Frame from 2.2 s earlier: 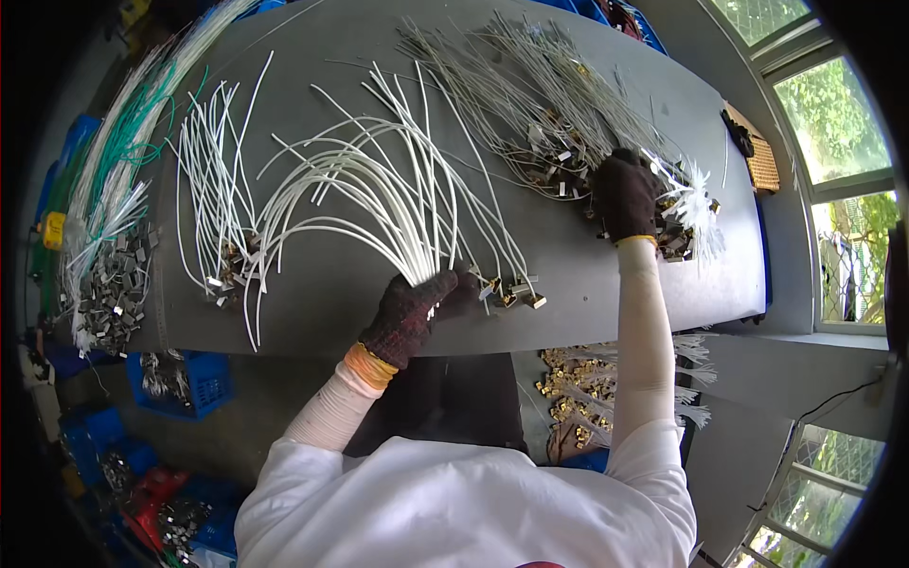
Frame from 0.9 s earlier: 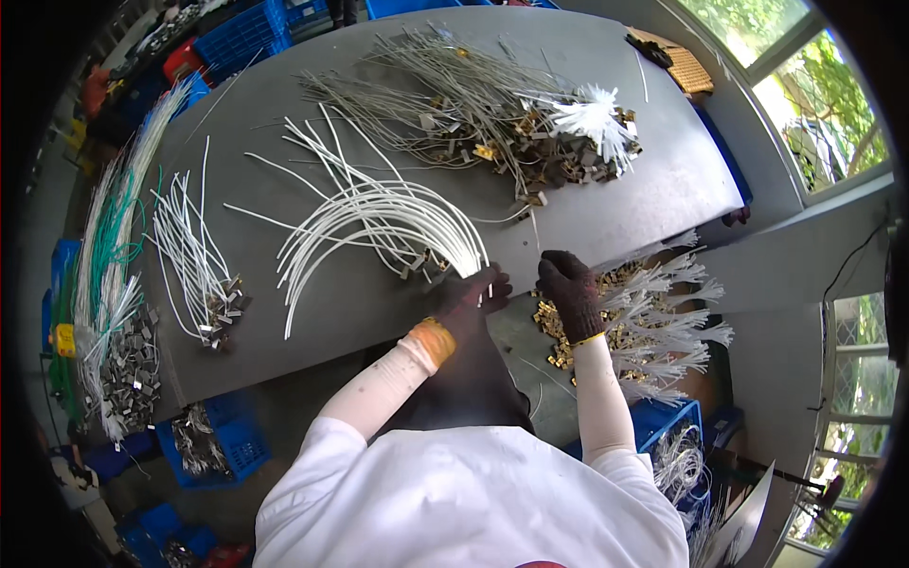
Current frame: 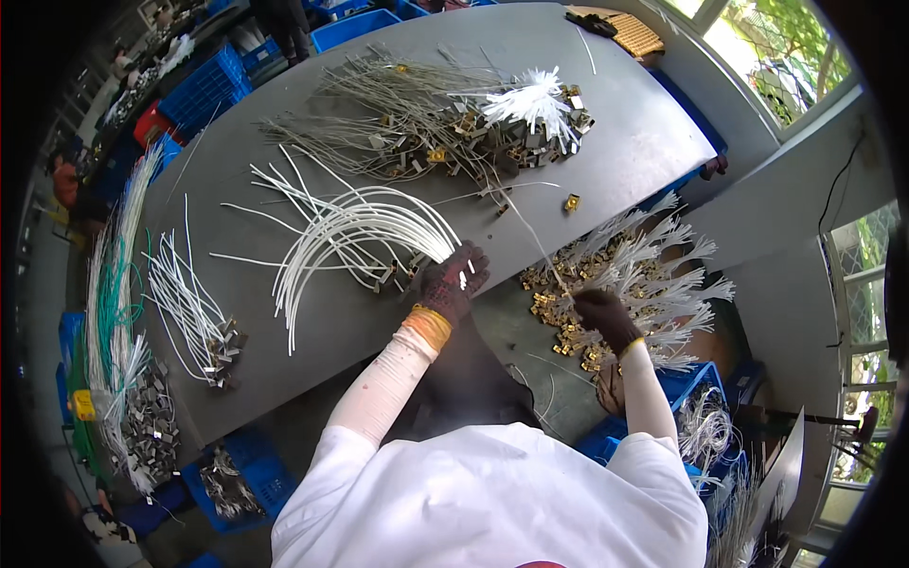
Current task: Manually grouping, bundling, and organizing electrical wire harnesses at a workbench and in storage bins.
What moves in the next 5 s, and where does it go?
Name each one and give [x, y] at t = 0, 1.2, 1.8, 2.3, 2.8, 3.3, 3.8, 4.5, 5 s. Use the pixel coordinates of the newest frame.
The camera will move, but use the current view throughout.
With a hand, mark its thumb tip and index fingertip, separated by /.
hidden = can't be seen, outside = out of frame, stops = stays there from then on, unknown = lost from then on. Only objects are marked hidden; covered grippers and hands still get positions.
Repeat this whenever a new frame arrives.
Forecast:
bundle of white sleeving tubes: [366, 216] [264, 229] [240, 242] [244, 261] [223, 244] [224, 248] [255, 290] [253, 269] [257, 274]
wire with brass terminal: [531, 234] [469, 318] [450, 319] [452, 315] [440, 316] [438, 316] [363, 312] [344, 294] [325, 286]
left hand: [467, 257]/[474, 245] [342, 207]/[349, 197] [321, 230]/[330, 222] [331, 261]/[343, 250] [275, 230]/[282, 218] [284, 238]/[293, 226] [343, 309]/[356, 297] [336, 294]/[341, 287] [342, 305]/[353, 299]
right hand: [580, 305]/[577, 303] [576, 420]/[571, 417] [572, 407]/[570, 406] [560, 384]/[557, 383] [568, 392]/[564, 391] [568, 392]/[564, 392] [472, 339]/[472, 341] [464, 368]/[452, 353] [464, 352]/[454, 329]

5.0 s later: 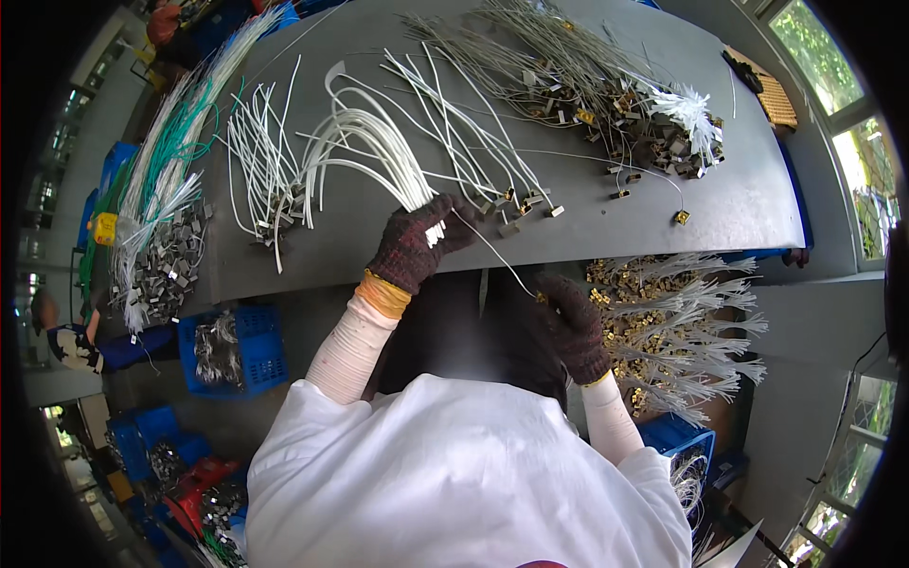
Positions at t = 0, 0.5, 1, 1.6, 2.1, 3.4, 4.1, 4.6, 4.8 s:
bundle of white sleeving tubes: [372, 142] [388, 157] [383, 155] [366, 128] [377, 123] [407, 137] [379, 116] [368, 125] [344, 124]
wire with brass terminal: [433, 185] [430, 146] [439, 132] [442, 115] hidden hidden hidden hidden hidden
wire with brass terminal: [594, 158] [594, 158] [594, 158] [594, 158] [661, 230] [456, 149] [445, 154] [458, 111] [438, 116]
left hand: [452, 207]/[462, 207] [476, 242]/[493, 217] [480, 241]/[496, 221] [421, 185]/[432, 189] [449, 171]/[464, 167] [506, 196]/[524, 194] [471, 184]/[483, 181] [457, 193]/[460, 187] [414, 172]/[424, 176]
right hand: [540, 306]/[542, 279] [501, 270]/[513, 235] [494, 246]/[499, 212] [647, 199]/[664, 184] [694, 290]/[686, 288] [523, 294]/[528, 271] [503, 303]/[492, 279] [481, 221]/[494, 187] [573, 191]/[591, 175]

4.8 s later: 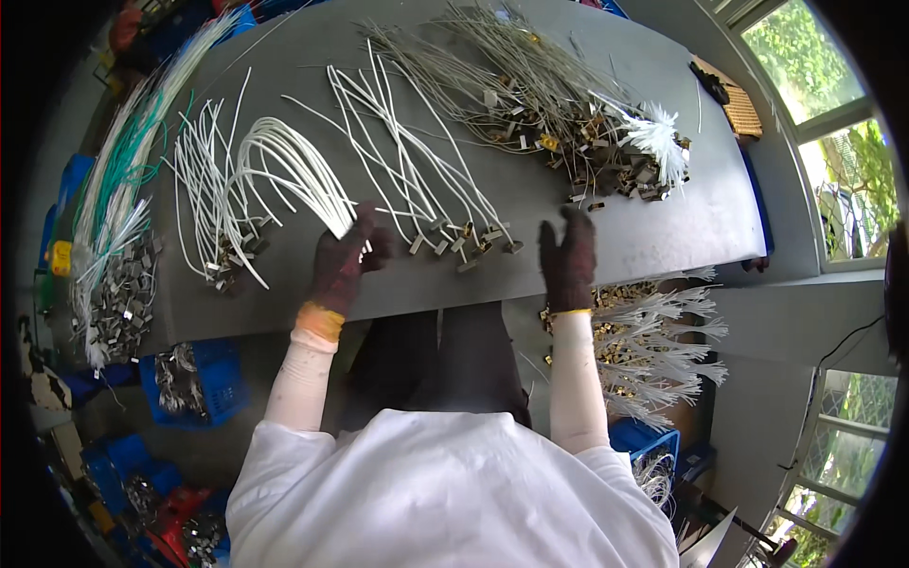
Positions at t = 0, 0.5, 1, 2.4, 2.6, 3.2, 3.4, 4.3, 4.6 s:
bundle of white sleeving tubes: [295, 159] [408, 171] [447, 177] [347, 192] [352, 163] [344, 203] [341, 179] [309, 194] [321, 188]
wire with brass terminal: hidden [605, 235] [568, 326] [425, 205] [429, 212] [405, 177] [400, 180] [338, 186] [354, 180]
left hand: [372, 214]/[382, 215] [506, 257]/[513, 247] [557, 229]/[564, 228] [446, 247]/[459, 243] [428, 238]/[444, 237] [447, 288]/[456, 270] [444, 272]/[454, 246] [419, 248]/[431, 237] [433, 259]/[439, 239]
right hand: [538, 225]/[557, 208] [595, 291]/[588, 294] [570, 464]/[568, 458] [489, 367]/[479, 354] [500, 368]/[488, 356] [465, 298]/[459, 261] [463, 292]/[453, 255] [471, 270]/[460, 254] [454, 254]/[447, 238]

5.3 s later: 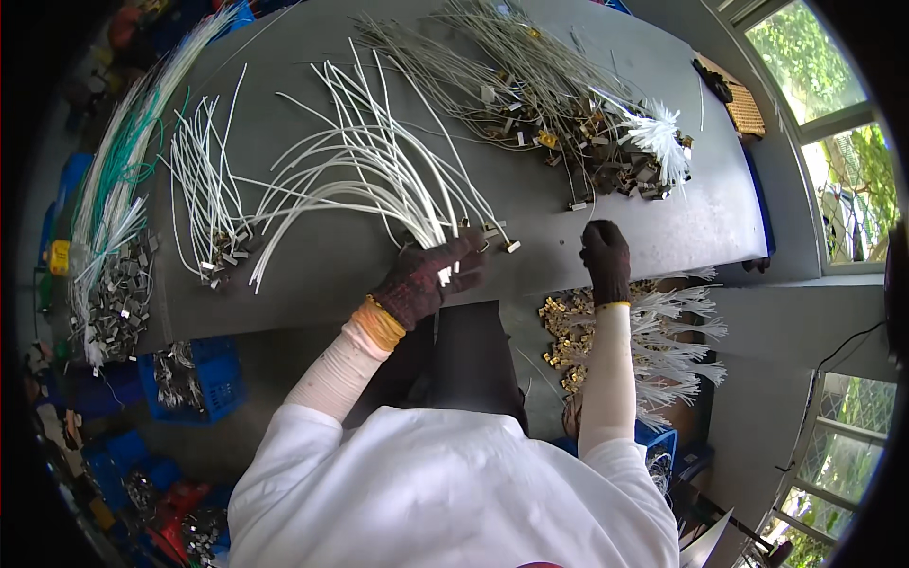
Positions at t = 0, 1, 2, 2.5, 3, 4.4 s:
bundle of white sleeving tubes: [372, 173] [335, 139] [330, 143] [329, 160] [306, 197] [314, 152]
wire with brass terminal: [585, 177] [513, 300] [512, 303] [509, 290] [401, 225] [391, 162]
left hand: [457, 233]/[472, 234] [433, 139]/[451, 132] [430, 147]/[447, 139] [451, 184]/[471, 175] [438, 288]/[446, 270] [394, 228]/[397, 225]
right hand: [590, 229]/[589, 226] [556, 449]/[555, 447] [557, 456]/[556, 456] [550, 446]/[549, 445] [465, 360]/[455, 340] [472, 228]/[476, 212]

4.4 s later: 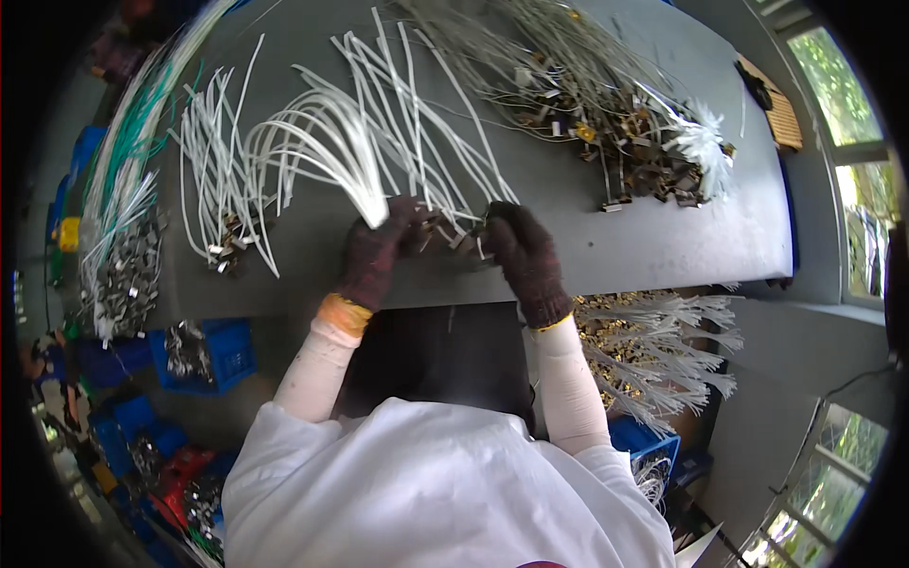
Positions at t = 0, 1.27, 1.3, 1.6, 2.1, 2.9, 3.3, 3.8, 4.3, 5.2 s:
bundle of white sleeving tubes: [330, 135] [332, 125] [323, 120] [308, 119] [345, 147] [309, 108] [345, 175] [324, 139] [336, 165] [331, 208]
wire with brass terminal: [599, 159] [525, 284] [522, 281] [514, 284] [501, 300] [486, 298] [443, 225] [419, 206] [423, 227] [395, 187]
left hand: [414, 222]/[419, 218] [431, 136]/[456, 133] [422, 131]/[448, 127] [397, 128]/[422, 123] [454, 203]/[476, 201] [401, 141]/[418, 138] [449, 262]/[468, 251] [423, 199]/[435, 194] [430, 252]/[445, 244] [439, 318]/[450, 301]
right hand: [500, 226]/[505, 208] [550, 436]/[551, 424] [550, 438]/[551, 426] [555, 450]/[555, 436] [532, 407]/[526, 393] [541, 417]/[529, 405] [510, 355]/[491, 332] [532, 344]/[503, 340] [520, 362]/[496, 349] [456, 334]/[449, 308]

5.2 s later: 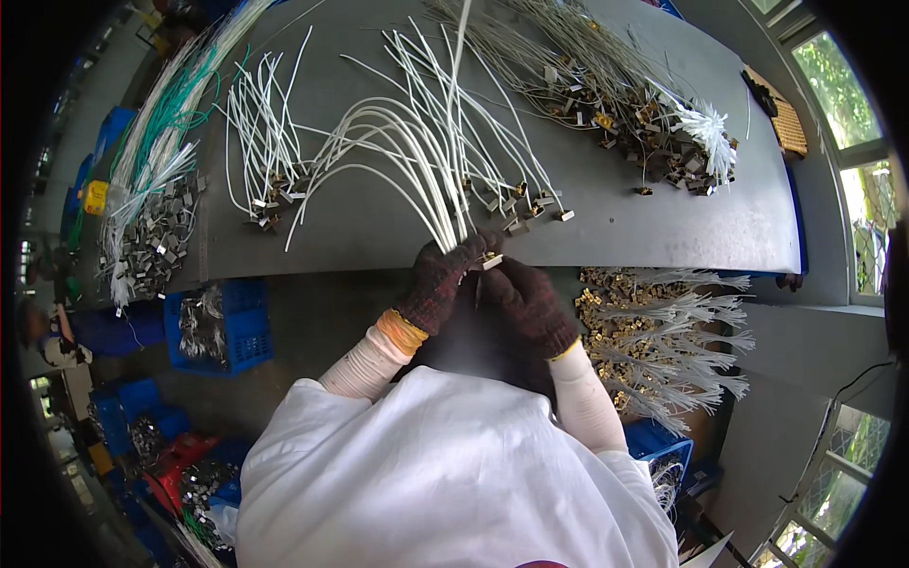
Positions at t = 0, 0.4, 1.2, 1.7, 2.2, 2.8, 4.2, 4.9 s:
bundle of white sleeving tubes: [395, 149] [381, 140] [378, 138] [369, 112] [436, 132] [387, 82] [398, 93] [393, 117]
wire with brass terminal: [454, 135] [513, 128] [514, 118] [461, 114] hidden hidden hidden hidden
wire with brass terminal: hidden hidden hidden hidden [625, 204] [537, 264] [533, 267] [452, 152]
left hand: [484, 254]/[492, 243] [464, 269]/[476, 246] [459, 264]/[458, 218] [427, 192]/[448, 204] [524, 237]/[531, 219] [473, 107]/[489, 98] [481, 139]/[503, 140] [476, 188]/[485, 186]
right hand: [497, 273]/[489, 255] [484, 173]/[468, 178] [450, 251]/[444, 224] [612, 176]/[629, 163] [617, 299]/[615, 304] [578, 410]/[571, 410] [581, 407]/[574, 411] [493, 306]/[493, 282]

